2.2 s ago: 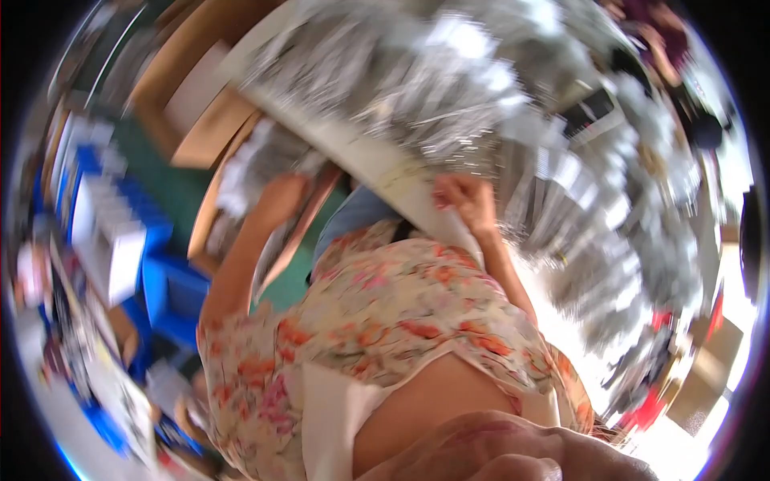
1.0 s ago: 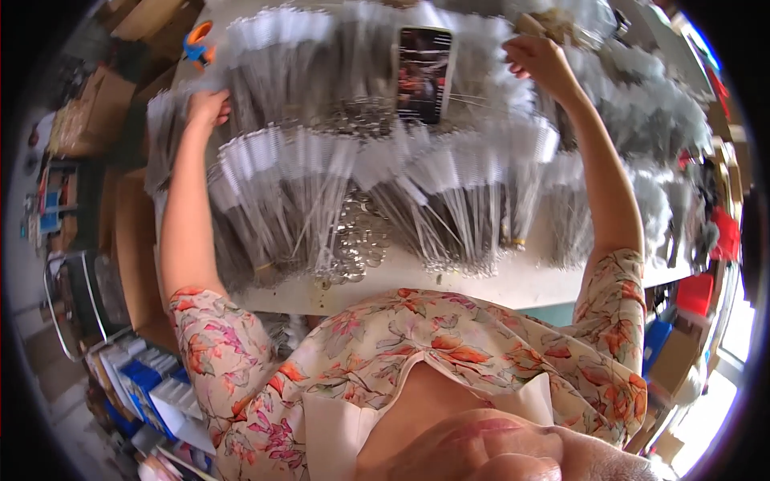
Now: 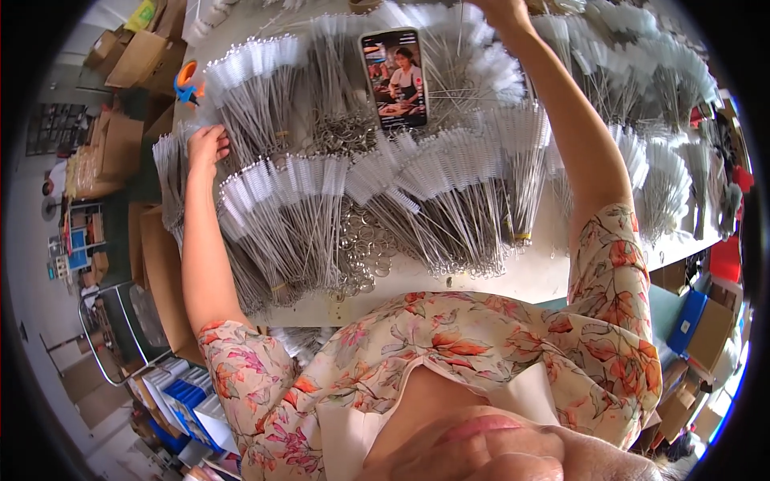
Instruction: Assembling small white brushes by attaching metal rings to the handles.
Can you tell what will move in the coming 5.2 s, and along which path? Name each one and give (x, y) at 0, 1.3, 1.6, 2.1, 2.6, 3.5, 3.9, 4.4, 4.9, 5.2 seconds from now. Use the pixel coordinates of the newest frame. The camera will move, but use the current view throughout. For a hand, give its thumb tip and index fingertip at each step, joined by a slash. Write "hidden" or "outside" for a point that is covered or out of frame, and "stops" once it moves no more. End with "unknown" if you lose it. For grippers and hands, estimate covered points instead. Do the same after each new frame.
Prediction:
bunch of white wire brushes: hidden hidden hidden (215, 71) (245, 160) (440, 301) (457, 318) (564, 284) (492, 300) (463, 313)
metal ring: hidden hidden hidden hidden hidden hidden hidden hidden (357, 260) (370, 280)
left hand: (221, 125)/(223, 127) (299, 69)/(301, 75) (289, 48)/(287, 55) (205, 118)/(227, 110) (257, 205)/(282, 198) (378, 273)/(350, 257) (393, 320)/(381, 299) (391, 261)/(388, 255) (376, 248)/(368, 249) (361, 268)/(369, 263)
right hand: outside (525, 50)/(527, 40) (546, 23)/(551, 23) (608, 74)/(610, 75) (662, 38)/(644, 31) (419, 217)/(401, 224) (392, 307)/(392, 302) (499, 288)/(500, 284) (430, 287)/(428, 284) (397, 296)/(398, 287)

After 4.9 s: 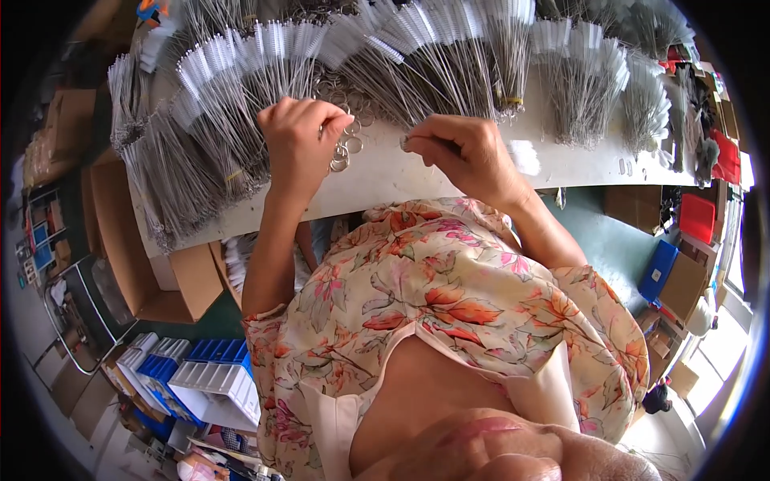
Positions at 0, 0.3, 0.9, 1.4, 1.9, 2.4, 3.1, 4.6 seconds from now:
bunch of white wire brushes: (496, 154) (477, 135) (499, 121) (401, 143) (378, 141) (441, 162) stops
metal ring: (327, 127) (350, 113) (362, 152) (331, 127) (337, 125) (350, 176) (351, 170) hidden
left hand: (348, 121)/(338, 121) (337, 107)/(345, 109) (349, 154)/(355, 129) (333, 135)/(317, 94) (331, 121)/(329, 87) (306, 83)/(286, 81) (146, 148)/(144, 160) (144, 170)/(150, 160)
right hand: (419, 145)/(415, 144) (386, 129)/(386, 122) (379, 182)/(371, 169) (383, 149)/(373, 144) (358, 117)/(359, 126) (368, 179)/(364, 176) (423, 56)/(432, 53) (628, 88)/(630, 88)

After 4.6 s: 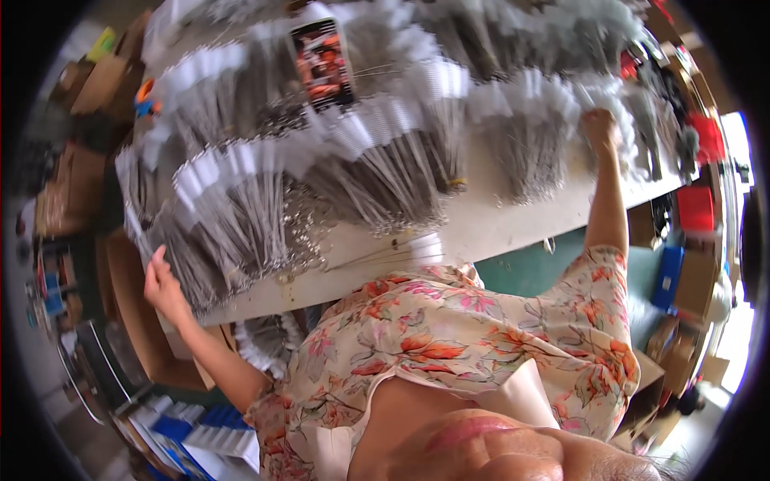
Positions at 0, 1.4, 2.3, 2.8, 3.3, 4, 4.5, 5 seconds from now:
bunch of white wire brushes: (395, 254) (395, 254) (395, 254) (403, 250) (393, 261) (339, 256) (331, 224) (333, 225)
metal ring: hidden hidden (323, 269) (328, 268) (325, 268) (286, 249) (290, 231) (293, 221)
bunch of white wire brushes: (141, 238) (398, 218) (557, 236) (440, 235) (432, 252) (350, 247) (343, 219) (341, 223)
left hand: (157, 258)/(162, 249) (366, 320)/(304, 170) (334, 272)/(322, 264) (327, 261)/(327, 261) (326, 262)/(335, 252) (302, 233)/(293, 209) (289, 211)/(295, 210) (276, 209)/(291, 201)
right hand: (585, 114)/(589, 112) (325, 256)/(313, 244) (489, 226)/(491, 227) (364, 266)/(366, 260) (372, 265)/(369, 263) (320, 221)/(319, 221) (317, 218)/(317, 221) (323, 216)/(319, 217)

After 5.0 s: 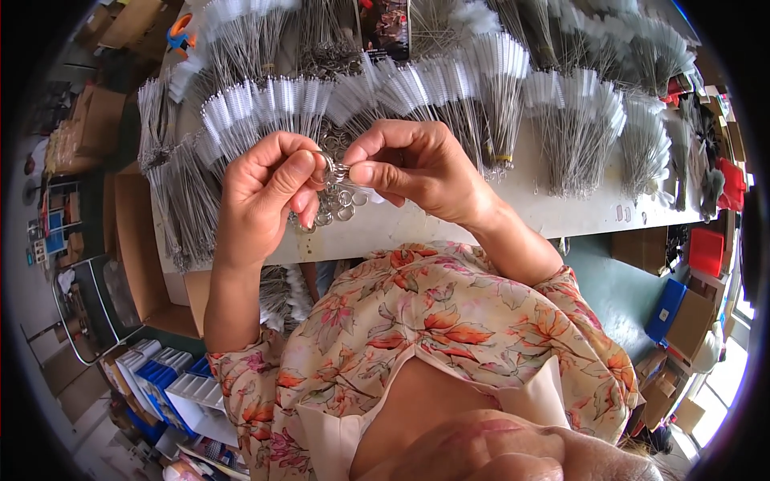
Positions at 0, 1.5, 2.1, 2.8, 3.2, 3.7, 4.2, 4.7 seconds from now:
bunch of white wire brushes: (371, 183) hidden (299, 278) hidden hidden hidden hidden hidden
metal ring: (328, 170) (274, 214) hidden hidden hidden hidden hidden hidden
bunch of white wire brushes: (373, 183) hidden (297, 279) hidden hidden hidden hidden hidden
bunch of white wire brushes: hidden hidden hidden hidden hidden (138, 78) (304, 4) (283, 16)
left hand: (304, 156)/(322, 150) (268, 237)/(261, 218) (314, 276)/(304, 263) (194, 80)/(198, 84) (201, 84)/(201, 89) (140, 72)/(139, 75) (318, 21)/(296, 28) (290, 23)/(284, 32)
right hand: (356, 172)/(350, 173) (311, 197)/(301, 204) (381, 160)/(374, 163) (468, 79)/(455, 81) outside outside outside (508, 13)/(514, 11)

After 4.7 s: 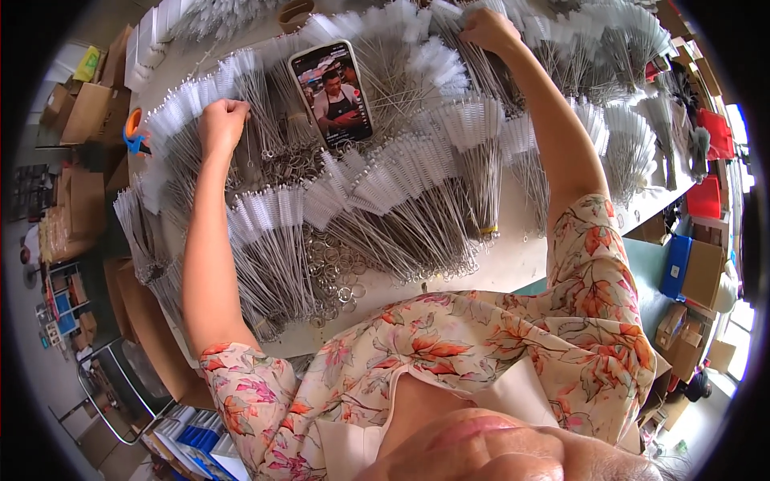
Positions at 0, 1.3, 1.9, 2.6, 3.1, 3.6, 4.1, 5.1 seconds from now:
bunch of white wire brushes: (235, 96) (229, 246) (370, 335) (437, 358) (516, 276) (414, 306) (425, 311) (371, 327)
metal ring: hidden hidden hidden hidden hidden (347, 289) (343, 305) (340, 332)
left hand: (244, 103)/(241, 113) (267, 261)/(277, 240) (360, 292)/(356, 292) (396, 363)/(386, 356) (352, 247)/(342, 250) (340, 277)/(336, 265) (331, 296)/(328, 282) (339, 316)/(332, 304)
right hand: (466, 34)/(472, 29) (422, 102)/(392, 112) (352, 226)/(334, 239) (392, 350)/(397, 355) (457, 280)/(453, 277) (364, 307)/(357, 300) (364, 323)/(360, 317) (356, 321)/(351, 313)

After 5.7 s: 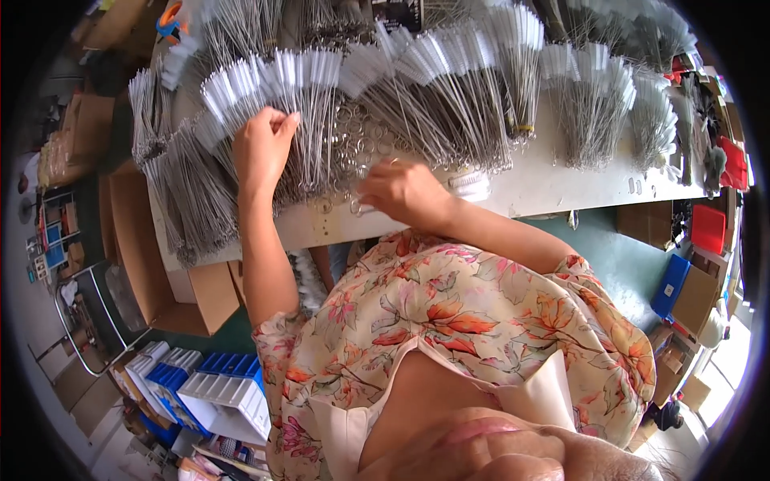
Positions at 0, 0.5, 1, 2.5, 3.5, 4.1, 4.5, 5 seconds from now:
bunch of white wire brushes: (448, 191) (433, 201) (433, 201) (433, 201) (433, 201) (433, 201) (433, 201) hidden
bunch of white wire brushes: hidden hidden (172, 162) (163, 170) (166, 145) (266, 194) (454, 132) (462, 216)
left hand: (299, 115)/(282, 124) (271, 122)/(266, 128) (189, 178)/(184, 182) (177, 188)/(176, 190) (181, 166)/(198, 153) (309, 123)/(300, 113) (372, 158)/(267, 98) (425, 224)/(411, 194)
right hand: (369, 196)/(369, 191) (404, 98)/(414, 87) (476, 49)/(458, 59) (625, 102)/(628, 104) (539, 10)/(515, 14) (398, 98)/(368, 98) (437, 73)/(414, 84) (424, 204)/(419, 209)

